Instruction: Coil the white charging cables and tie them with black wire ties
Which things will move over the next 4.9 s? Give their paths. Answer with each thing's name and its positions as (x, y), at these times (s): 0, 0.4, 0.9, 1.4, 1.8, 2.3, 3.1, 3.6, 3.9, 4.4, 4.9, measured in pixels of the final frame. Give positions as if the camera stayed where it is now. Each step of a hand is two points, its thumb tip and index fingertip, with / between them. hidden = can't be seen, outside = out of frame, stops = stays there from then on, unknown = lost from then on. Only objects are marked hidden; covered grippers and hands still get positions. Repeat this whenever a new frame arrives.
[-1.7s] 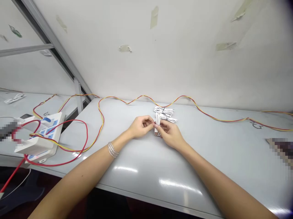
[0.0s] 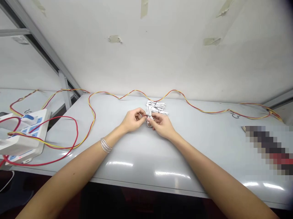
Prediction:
right hand: (146, 119)/(145, 118) (146, 119)/(145, 118) (146, 119)/(145, 118) (146, 120)/(145, 119) (146, 119)/(145, 118) (146, 119)/(145, 119) (147, 117)/(146, 116) (147, 118)/(146, 117) (145, 119)/(146, 118) (151, 118)/(148, 107) (147, 119)/(147, 109)

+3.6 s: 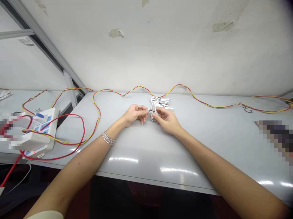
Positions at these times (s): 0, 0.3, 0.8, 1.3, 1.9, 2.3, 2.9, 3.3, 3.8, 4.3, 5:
right hand: (152, 114)/(151, 113) (150, 115)/(151, 114) (156, 114)/(153, 103) (153, 115)/(152, 104) (152, 117)/(154, 109) (154, 109)/(158, 122) (154, 114)/(150, 108) (156, 115)/(150, 108) (155, 114)/(152, 109) (153, 113)/(157, 105) (151, 115)/(153, 112)

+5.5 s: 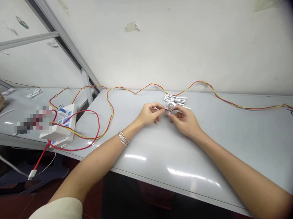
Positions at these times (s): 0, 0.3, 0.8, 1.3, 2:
right hand: (167, 114)/(168, 111) (167, 113)/(168, 111) (167, 113)/(168, 111) (167, 113)/(168, 111) (167, 114)/(168, 103)

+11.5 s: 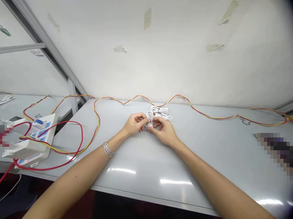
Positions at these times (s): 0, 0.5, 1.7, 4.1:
right hand: (147, 127)/(150, 122) (149, 124)/(149, 121) (152, 123)/(150, 124) unknown

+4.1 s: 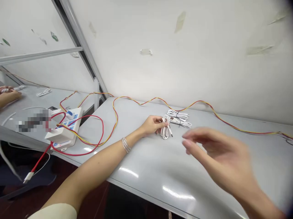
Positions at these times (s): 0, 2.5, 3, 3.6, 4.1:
coiled white charging cable with black tie: (166, 127) hidden (171, 126) stops

